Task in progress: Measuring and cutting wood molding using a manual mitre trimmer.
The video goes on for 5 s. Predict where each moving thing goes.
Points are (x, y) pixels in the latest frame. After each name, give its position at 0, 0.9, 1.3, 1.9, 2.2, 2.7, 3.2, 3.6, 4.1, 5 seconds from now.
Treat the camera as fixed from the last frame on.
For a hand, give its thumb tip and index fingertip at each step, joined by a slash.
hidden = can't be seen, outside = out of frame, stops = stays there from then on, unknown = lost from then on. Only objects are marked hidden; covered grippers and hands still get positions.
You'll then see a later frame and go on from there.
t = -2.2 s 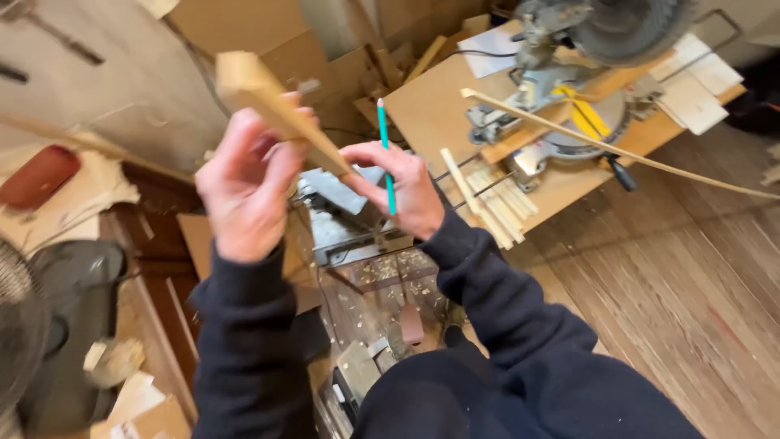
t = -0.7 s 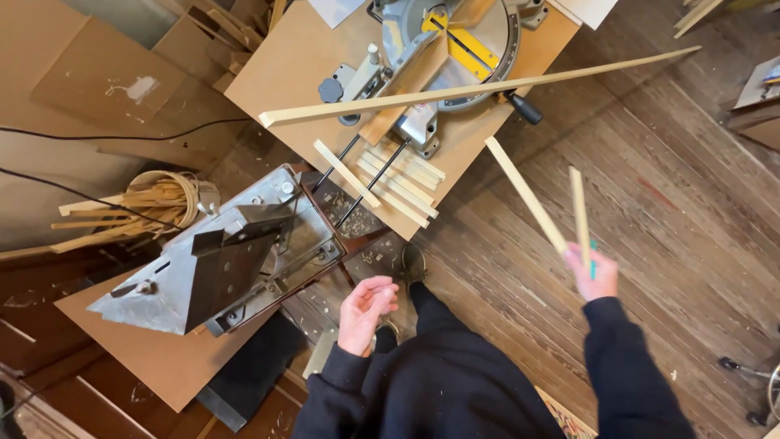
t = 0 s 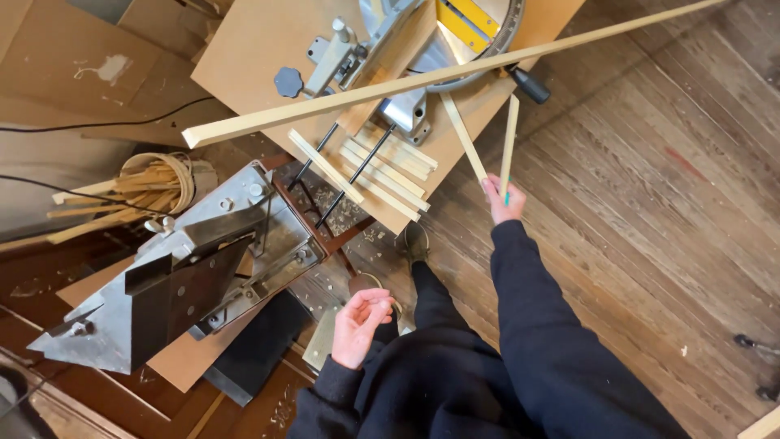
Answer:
teal pencil: (507, 198) (521, 226) (543, 244) (537, 245) (492, 206) (474, 176) (507, 122) (529, 203) (468, 438) outside
long wood molding strip: (457, 72) (457, 72) (457, 72) (457, 72) (457, 72) (457, 72) (430, 77) (407, 179) (336, 429) outside
short mitred molding piece: (509, 146) (527, 187) (551, 213) (532, 199) (479, 164) (458, 140) (449, 95) (454, 167) (341, 398) outside
short mitred molding piece: (464, 138) (467, 150) (479, 178) (458, 178) (415, 156) (377, 158) stops
bunch of small wood strips: (386, 173) (386, 173) (386, 173) (365, 161) (362, 160) (355, 180) stops
left hand: (384, 305)/(386, 294) (395, 297)/(395, 288) (402, 202)/(414, 173) (390, 174)/(399, 154) (392, 186)/(396, 159) (404, 228)/(385, 193) (295, 126)/(269, 99) (269, 238)/(268, 229) outside outside
right hand: (484, 182)/(488, 176) (497, 210)/(501, 202) (517, 238)/(520, 229) (510, 231)/(513, 223) (465, 198)/(467, 190) (449, 178)/(451, 169) (480, 132)/(478, 113) (491, 211)/(488, 184) (411, 430)/(406, 418) outside

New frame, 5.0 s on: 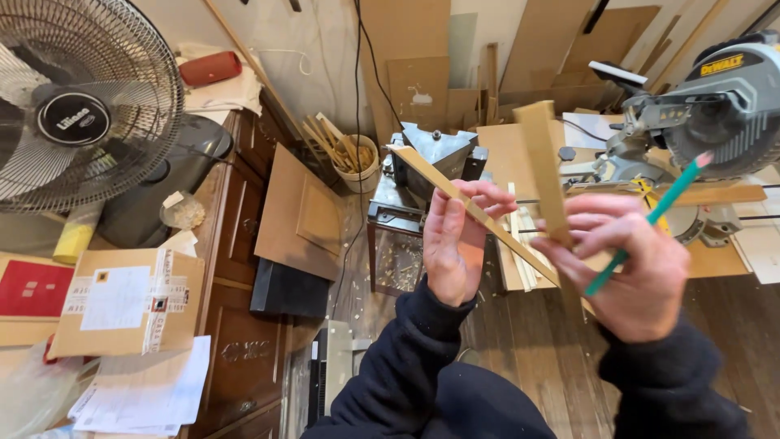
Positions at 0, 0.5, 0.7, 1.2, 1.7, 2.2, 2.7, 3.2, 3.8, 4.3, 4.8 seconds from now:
teal pencil: (647, 224) (560, 247) (530, 263) (506, 298) (501, 294) (499, 294) (495, 294) stops
long wood molding strip: (512, 241) (491, 244) (484, 264) (493, 300) (504, 305) stops
short mitred molding piece: (551, 201) (459, 220) (437, 237) (406, 270) (403, 280) (402, 278) stops
left hand: (453, 204)/(473, 192) (448, 221)/(456, 197) (428, 233)/(447, 236) (400, 278)/(361, 233) (391, 286)/(362, 257) (390, 285)/(376, 246) (388, 289)/(381, 249) (386, 290)/(384, 248) (387, 288)/(371, 253) (386, 285)/(387, 244) (383, 288)/(384, 244)
right hand: (541, 247)/(587, 247) (477, 247)/(498, 233) (457, 266)/(475, 254) (436, 290)/(442, 280) (440, 313)/(446, 280) (438, 314)/(445, 281) (435, 316)/(442, 280) stops

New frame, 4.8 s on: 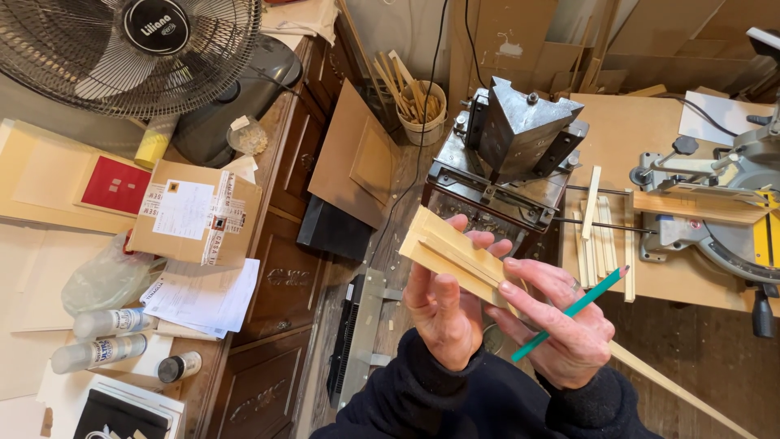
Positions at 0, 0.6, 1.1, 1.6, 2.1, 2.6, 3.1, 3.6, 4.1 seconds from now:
teal pencil: (569, 313) (566, 310) (572, 312) (573, 308) (577, 297) (647, 341) (642, 353) (664, 355) (601, 347)
long wood molding strip: (573, 322) (579, 324) (576, 323) (581, 323) (591, 317) (587, 302) (587, 303) (585, 296) (581, 289)
short mitred molding piece: (457, 271) (456, 266) (461, 262) (459, 258) (449, 252) (449, 239) (455, 232) (446, 226) (430, 203)
left hand: (442, 280)/(451, 228) (438, 270)/(440, 224) (416, 261)/(380, 186) (450, 299)/(417, 214) (546, 324)/(557, 297) (549, 304)/(550, 262) (551, 302)/(547, 262) (549, 293)/(543, 254) (524, 262)/(514, 227)
right hand: (489, 312)/(506, 282) (487, 309)/(504, 278) (491, 308)/(508, 277) (493, 302)/(511, 272) (499, 301)/(520, 263) (555, 319)/(605, 299) (577, 318)/(612, 309) (591, 337)/(625, 318) (587, 332)/(588, 324)

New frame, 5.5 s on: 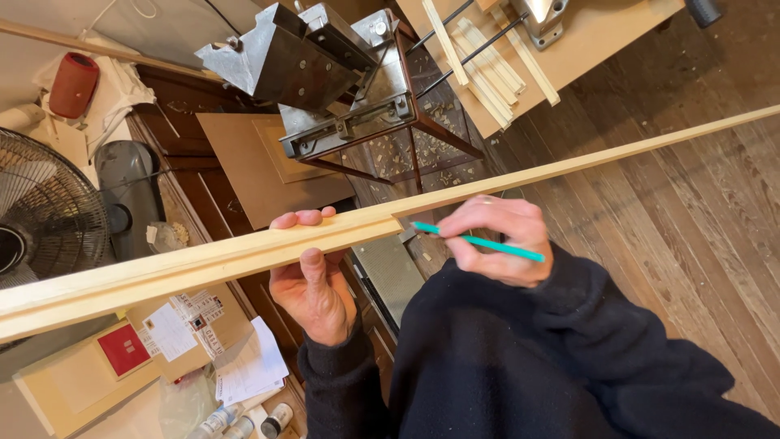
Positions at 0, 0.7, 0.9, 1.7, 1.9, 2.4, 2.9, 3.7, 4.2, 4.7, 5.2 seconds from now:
teal pencil: (475, 241) (425, 223) (589, 129) (623, 58) (589, 57) (577, 62) (589, 103) (506, 126) (539, 85) (588, 31) (427, 75)
long wood molding strip: (402, 207) (469, 191) (455, 188) (474, 169) (465, 165) (426, 163) (394, 153) (346, 154) (353, 138) (396, 106) (311, 128)
short mitred molding piece: (205, 274) (250, 241) (378, 66) (529, 43) (510, 35) (483, 27) stops
left hand: (313, 247)/(293, 218) (311, 247)/(296, 205) (326, 223)/(299, 200) (341, 213)/(315, 193) (336, 211)/(308, 190) (317, 198)/(295, 181) (272, 175)/(269, 167) (236, 164)/(235, 155) (255, 160)/(245, 154) (293, 149)/(286, 139) (295, 147)/(290, 137)
right hand: (451, 238)/(446, 226) (394, 226)/(381, 211) (533, 143)/(541, 129) (584, 70)/(599, 57) (559, 69)/(571, 53) (552, 70)/(569, 66) (555, 131)/(555, 112) (492, 140)/(491, 132) (527, 98)/(522, 92) (577, 39)/(571, 39) (416, 98)/(414, 74)

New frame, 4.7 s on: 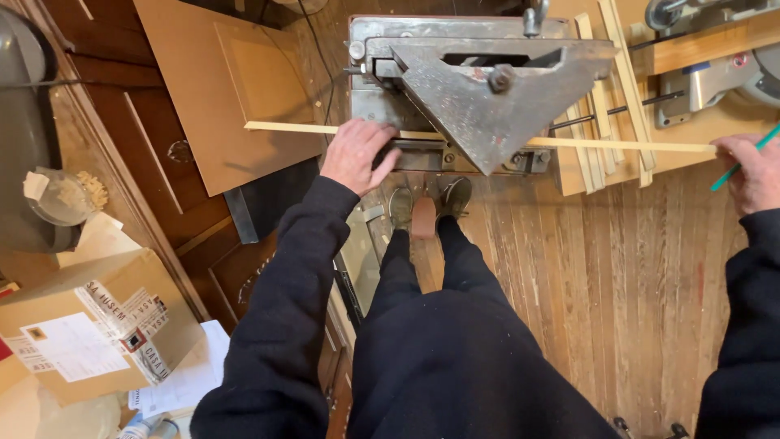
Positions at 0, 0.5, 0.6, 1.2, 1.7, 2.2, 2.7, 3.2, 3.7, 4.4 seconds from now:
teal pencil: (746, 159) (645, 155) (560, 184) hidden hidden hidden hidden (542, 157) (547, 154) hidden
long wood molding strip: (536, 143) (434, 135) (611, 126) (435, 141) (436, 148) (437, 142) (587, 130) (580, 133) stops
right hand: (725, 157)/(724, 155) (602, 166)/(617, 139) (538, 179)/(545, 148) (498, 147)/(497, 126) (522, 151)/(523, 135) (533, 153)/(535, 139) (526, 160)/(527, 147) (519, 162)/(526, 145) (520, 163)/(527, 144) (519, 164)/(525, 151)

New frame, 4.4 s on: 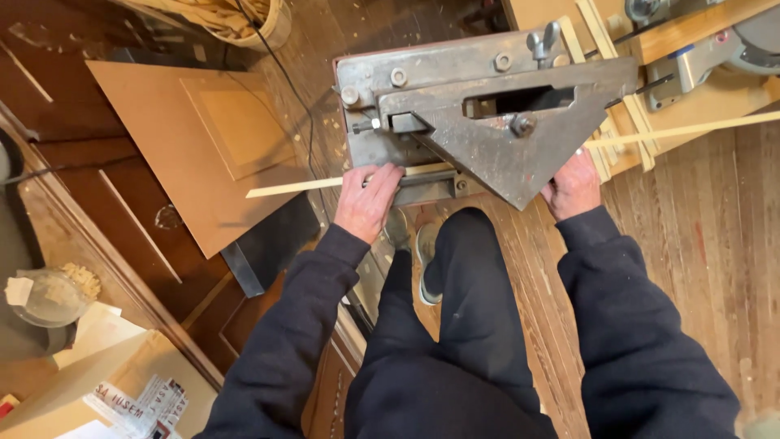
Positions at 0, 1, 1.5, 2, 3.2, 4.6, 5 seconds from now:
teal pencil: hidden (554, 163) (552, 156) (645, 179) (679, 253) hidden (569, 163)
long wood molding strip: (597, 143) (609, 149) (599, 152) (749, 152) outside hidden hidden
right hand: (531, 177)/(536, 163) (525, 172)/(538, 160) (516, 178)/(534, 157) (615, 183)/(616, 172) (673, 220)/(669, 226) (564, 133)/(558, 127) (569, 131)/(553, 133)

